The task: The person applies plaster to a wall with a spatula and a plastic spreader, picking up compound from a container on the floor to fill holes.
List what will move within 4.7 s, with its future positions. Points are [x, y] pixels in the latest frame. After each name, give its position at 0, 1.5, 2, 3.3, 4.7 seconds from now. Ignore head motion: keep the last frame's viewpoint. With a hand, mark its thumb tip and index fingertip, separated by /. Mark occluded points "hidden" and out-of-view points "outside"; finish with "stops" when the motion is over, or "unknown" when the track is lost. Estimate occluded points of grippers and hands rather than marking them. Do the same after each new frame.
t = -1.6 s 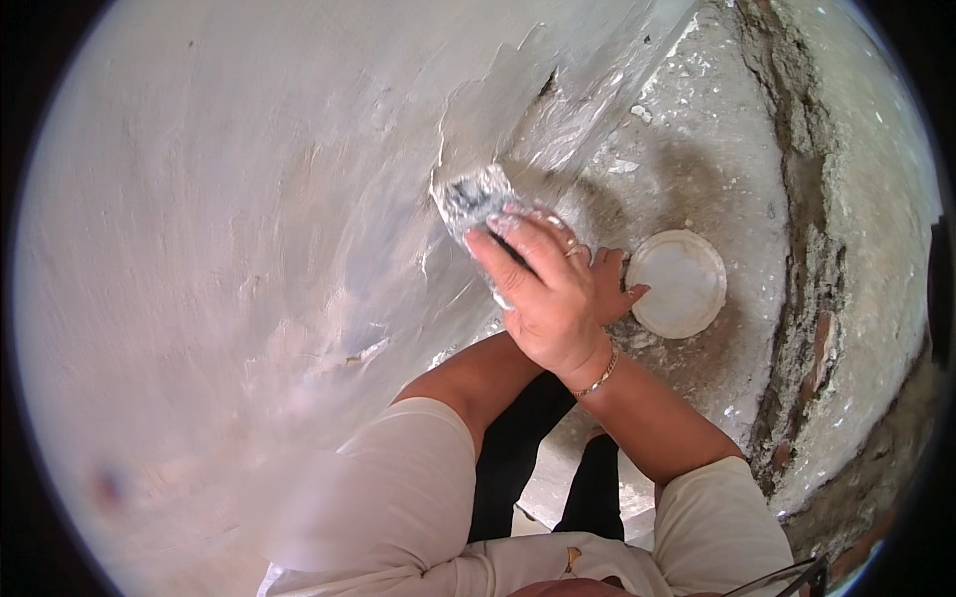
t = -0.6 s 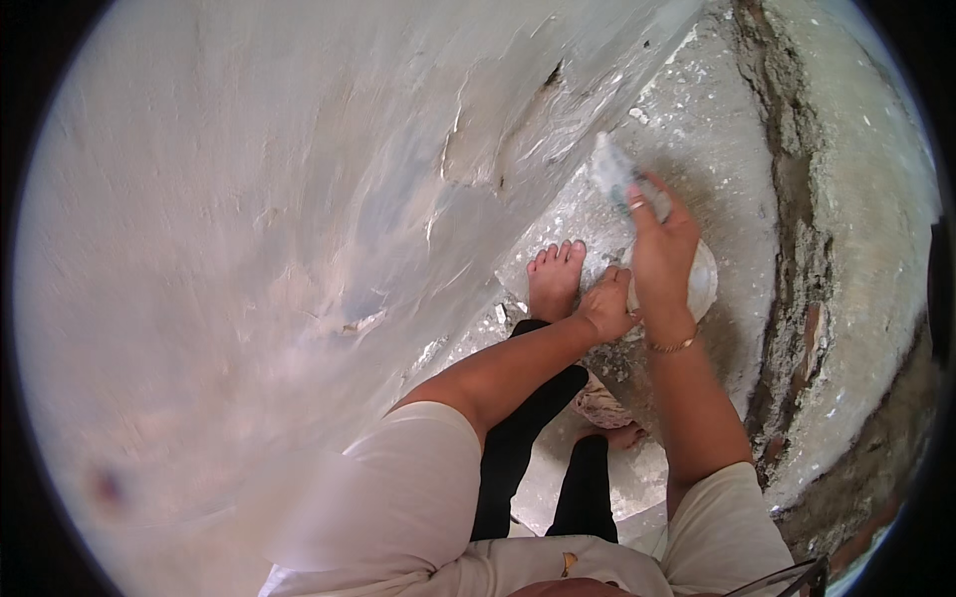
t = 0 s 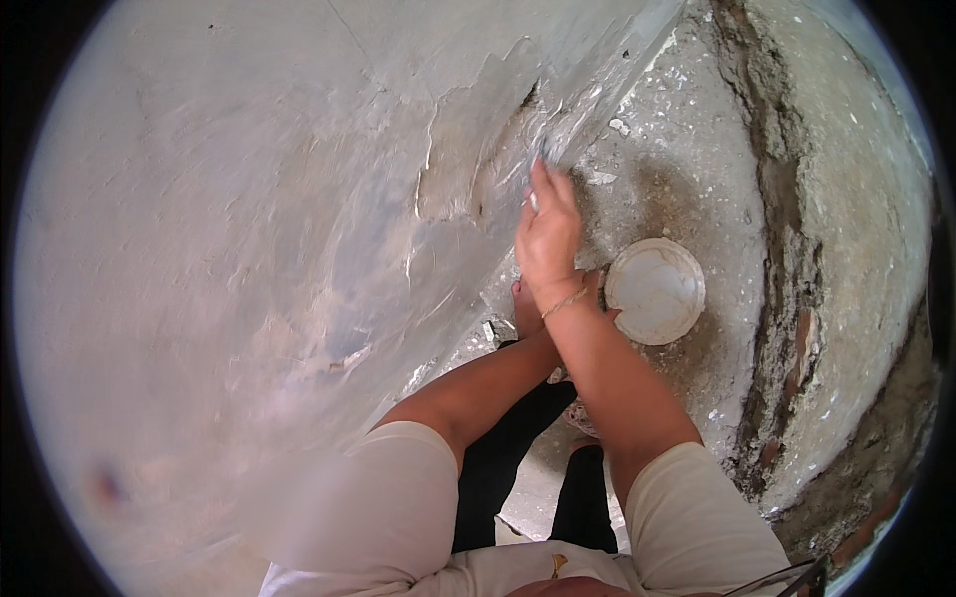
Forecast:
plaster-covered plastic spreader: [538, 172] [521, 211] [570, 133] [660, 124] [618, 109]
left hand: [605, 313]/[588, 278] [609, 297]/[584, 259] [588, 302]/[562, 262] [608, 289]/[574, 241] [599, 295]/[562, 254]
right hand: [541, 194]/[541, 159] [529, 232]/[533, 199] [575, 139]/[580, 118] [640, 135]/[651, 118] [605, 131]/[613, 106]

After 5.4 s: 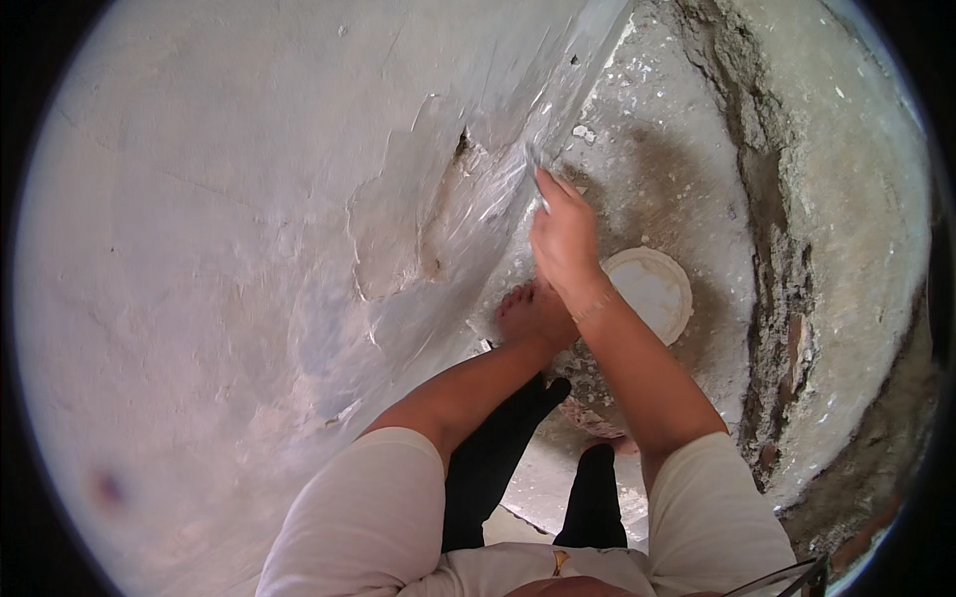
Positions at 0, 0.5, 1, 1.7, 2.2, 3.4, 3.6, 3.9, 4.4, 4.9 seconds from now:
plaster-covered plastic spreader: [536, 172] [514, 171] [552, 112] [571, 109] [604, 122] [519, 252] [602, 142] [560, 164] [576, 195] [555, 168]
left hand: [580, 310]/[544, 275] [574, 313]/[536, 271] [586, 307]/[550, 266] [589, 297]/[552, 259] [593, 295]/[556, 257] [591, 309]/[553, 269] [592, 317]/[555, 272] [581, 318]/[547, 278] [591, 328]/[552, 282] [576, 321]/[546, 284]
right hand: [550, 194]/[545, 160] [519, 194]/[519, 159] [556, 140]/[550, 107] [581, 119]/[581, 91] [602, 136]/[595, 101] [540, 269]/[534, 240] [604, 167]/[605, 137] [556, 188]/[548, 165] [571, 220]/[576, 198] [546, 181]/[552, 167]

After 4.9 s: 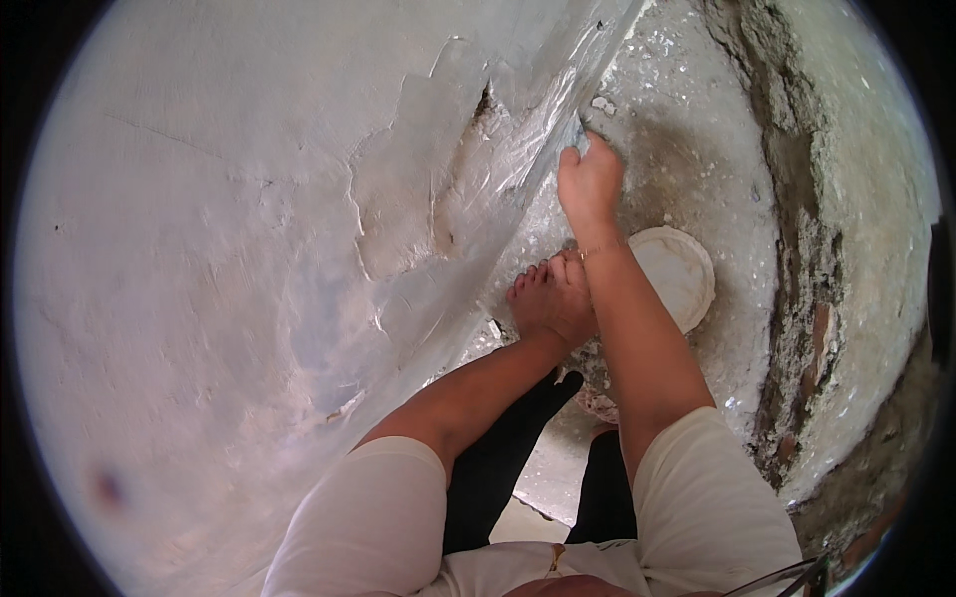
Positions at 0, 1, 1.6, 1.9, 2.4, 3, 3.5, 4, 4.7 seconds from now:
plaster-covered plastic spreader: [575, 139] [591, 120] [590, 121] [576, 138] [566, 161] [535, 203] [536, 219] [517, 251] [494, 236]
left hand: [593, 303]/[562, 263] [610, 301]/[578, 254] [623, 290]/[593, 241] [617, 294]/[600, 241] [624, 297]/[614, 259] [629, 298]/[594, 251] [626, 308]/[599, 259] [631, 314]/[607, 260] [628, 308]/[604, 252]
right hand: [565, 152]/[571, 138] [579, 127]/[587, 120] [592, 99]/[600, 106] [579, 122]/[584, 131] [563, 150]/[564, 158] [532, 202]/[539, 202] [526, 220]/[528, 219] [521, 243]/[528, 242] [480, 276]/[498, 234]

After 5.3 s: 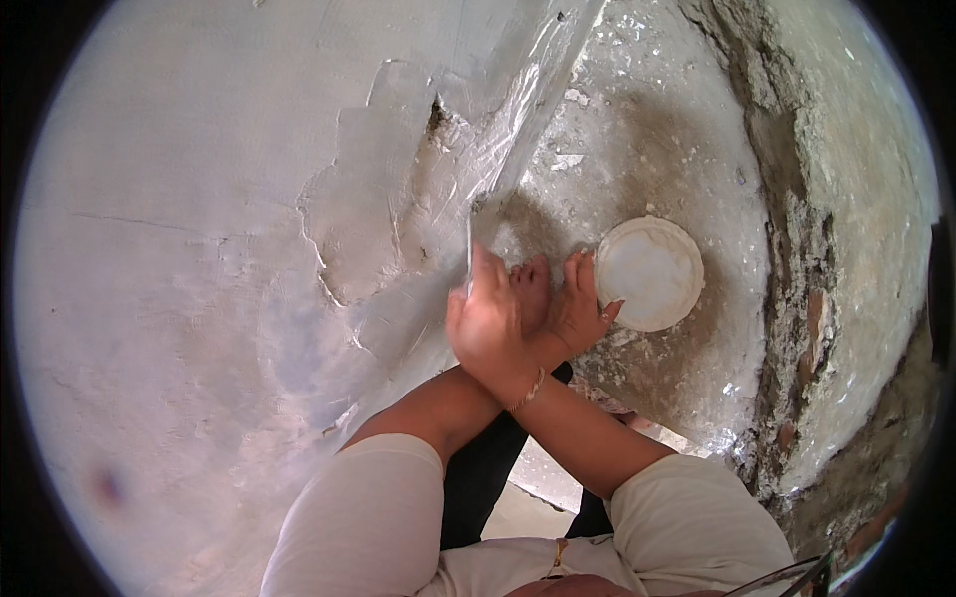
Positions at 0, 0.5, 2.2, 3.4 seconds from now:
plaster-covered plastic spreader: [472, 243] [473, 228] [524, 172] [467, 269]
right hand: [457, 275]/[482, 221] [448, 266]/[482, 217] [529, 190]/[522, 157] [483, 278]/[481, 240]

